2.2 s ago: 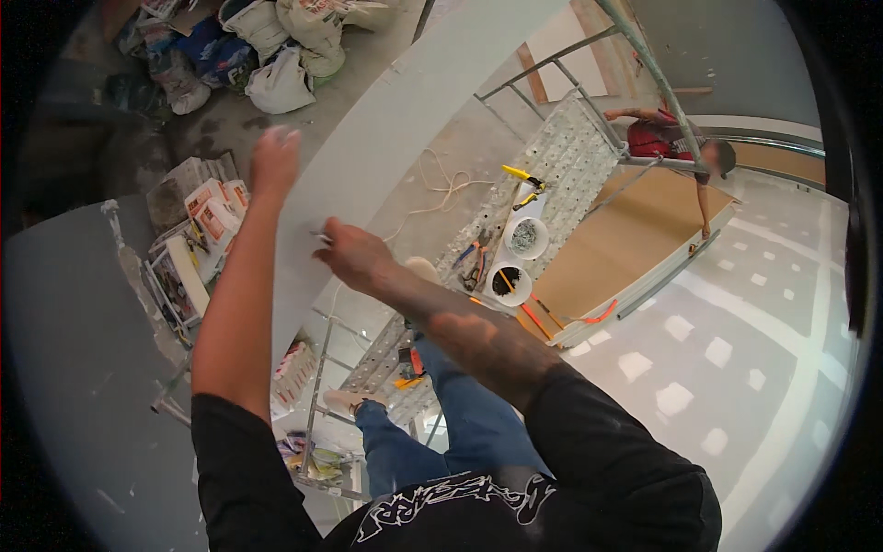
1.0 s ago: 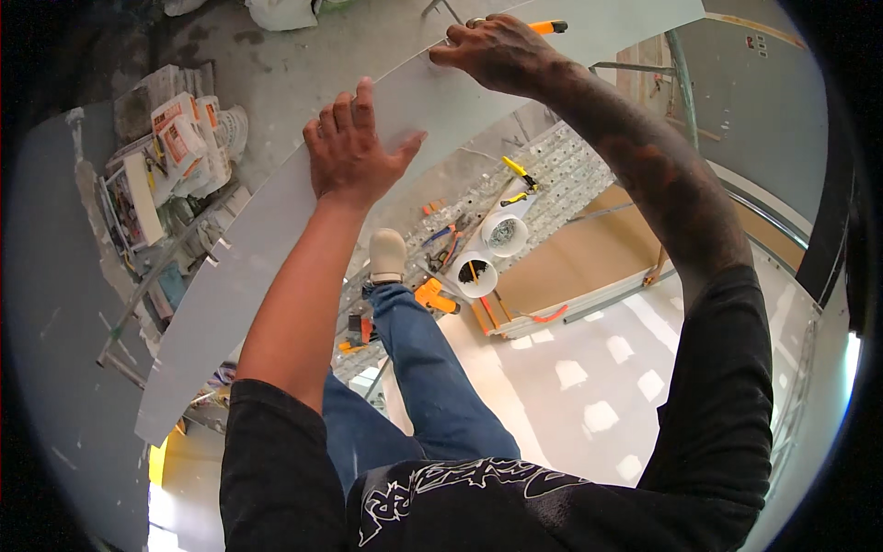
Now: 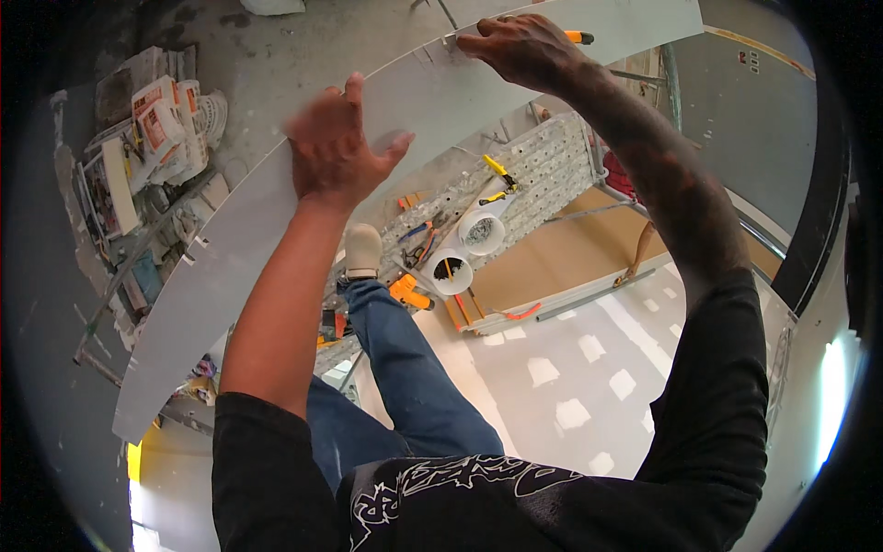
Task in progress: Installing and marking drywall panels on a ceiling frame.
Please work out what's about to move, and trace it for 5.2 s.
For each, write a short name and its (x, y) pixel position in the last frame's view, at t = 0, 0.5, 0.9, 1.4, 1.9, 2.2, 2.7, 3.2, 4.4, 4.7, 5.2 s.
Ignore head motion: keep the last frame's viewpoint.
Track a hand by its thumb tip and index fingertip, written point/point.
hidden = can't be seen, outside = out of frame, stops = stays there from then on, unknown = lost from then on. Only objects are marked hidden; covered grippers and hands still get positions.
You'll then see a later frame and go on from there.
orange utility knife: (573, 37) (558, 84) (548, 115) (532, 106) (533, 105) (530, 107) (530, 114) hidden (473, 440) (466, 452) hidden
left hand: (397, 138)/(359, 76) (396, 142)/(357, 79) (406, 75)/(383, 43) (379, 28)/(374, 33) (447, 51)/(413, 45) (447, 45)/(417, 39) (423, 49)/(400, 27) (325, 230)/(295, 168) (383, 117)/(335, 71) unknown
right hand: (481, 49)/(465, 43) (505, 46)/(508, 28) (501, 60)/(547, 25) (484, 54)/(512, 35) (485, 51)/(524, 21) (484, 48)/(550, 17) (483, 52)/(532, 21) (487, 214)/(520, 196) (480, 410)/(480, 407) (475, 422)/(473, 423) (454, 455)/(458, 454)

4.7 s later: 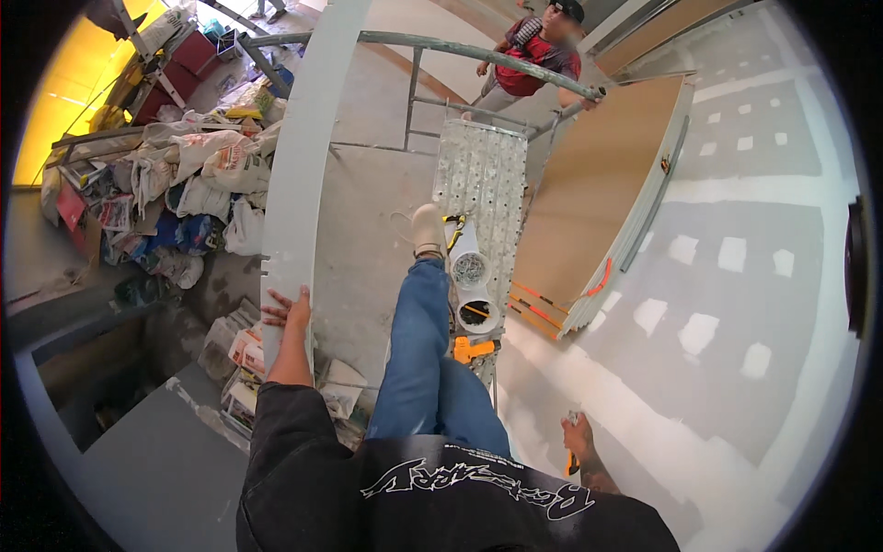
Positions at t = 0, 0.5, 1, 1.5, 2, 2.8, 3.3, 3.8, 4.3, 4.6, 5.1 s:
orange utility knife: (571, 453) hidden hidden hidden hidden (413, 84) (438, 81) (463, 90) (493, 109) (508, 105) (550, 71)
right hand: (562, 421)/(569, 421) (575, 459)/(586, 456) (581, 113)/(579, 101) (508, 79)/(501, 61) (393, 33)/(379, 24) (356, 73)/(334, 70) (408, 50)/(392, 42) (437, 52)/(429, 47) (468, 63)/(457, 57) (478, 65)/(470, 60) (497, 59)/(491, 66)

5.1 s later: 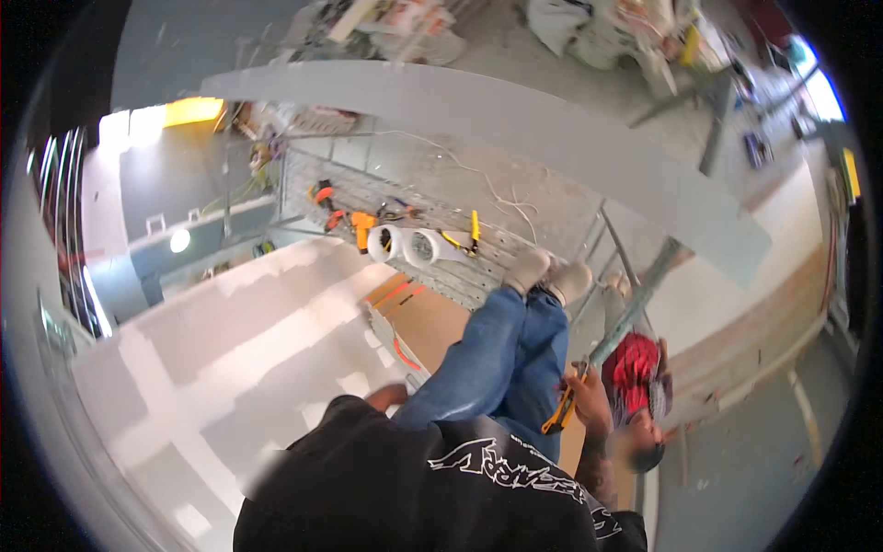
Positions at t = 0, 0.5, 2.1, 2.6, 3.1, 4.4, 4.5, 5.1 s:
long notched drywall strip: (462, 108) (462, 108) (462, 108) (462, 108) (462, 108) (462, 108) (462, 108) (398, 90)
orange utility knife: (564, 406) (584, 360) (448, 241) (448, 241) (443, 240) (486, 381) hidden hidden
left hand: (413, 403)/(409, 398) (443, 443)/(441, 440) (520, 393)/(503, 389) (487, 390)/(479, 378) (438, 256)/(422, 254) (469, 385)/(462, 383) (481, 373)/(465, 370) (492, 187)/(516, 186)
right hand: (567, 373)/(571, 361) (550, 348)/(549, 347) (431, 273)/(436, 262) (539, 262)/(545, 256) (528, 385)/(538, 349) (634, 237)/(645, 215) (678, 172)/(695, 144) (674, 186)/(696, 206)

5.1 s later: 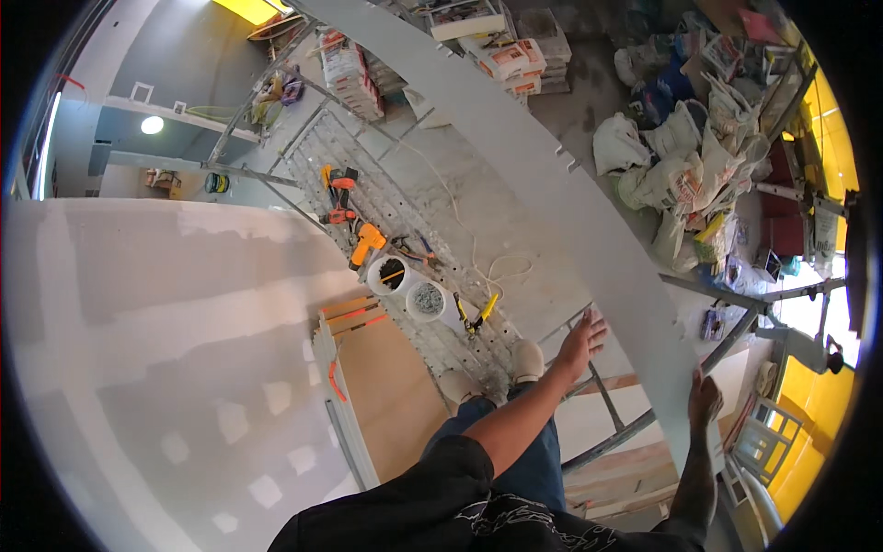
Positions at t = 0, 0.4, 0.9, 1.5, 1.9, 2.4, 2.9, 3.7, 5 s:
long notched drywall strip: (517, 152) (485, 159) (442, 193) (376, 219) (346, 199) (301, 295) (270, 292) (267, 335) (336, 373)
left hand: (589, 315)/(597, 319) (572, 357)/(583, 354) (554, 418)/(567, 419) (389, 341)/(398, 330) (358, 336)/(376, 338) (282, 415)/(298, 417) (302, 505)/(304, 498) (287, 518)/(301, 524) outside
right hand: (696, 372)/(699, 389) (670, 424)/(673, 441) (671, 456)/(674, 471) (541, 402)/(559, 403) (402, 331)/(419, 326) (538, 427)/(548, 409) (524, 421)/(534, 405) (316, 386)/(322, 381) (192, 212)/(198, 232)

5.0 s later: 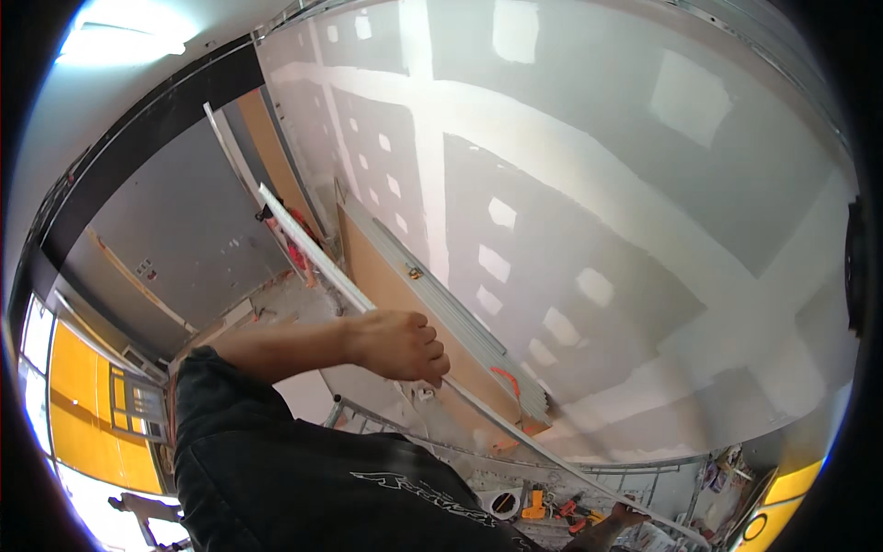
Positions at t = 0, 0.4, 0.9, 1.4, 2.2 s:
long notched drywall strip: (504, 425) (494, 415) (512, 430) (521, 383) (436, 327)
left hand: (433, 377)/(427, 359) (368, 334)/(366, 333) (335, 286)/(333, 290) (360, 285)/(394, 270) (293, 236)/(309, 229)
right hand: (653, 512)/(649, 494) (654, 511)/(649, 499) (648, 537)/(648, 529) (643, 509)/(654, 504) (653, 499)/(660, 494)

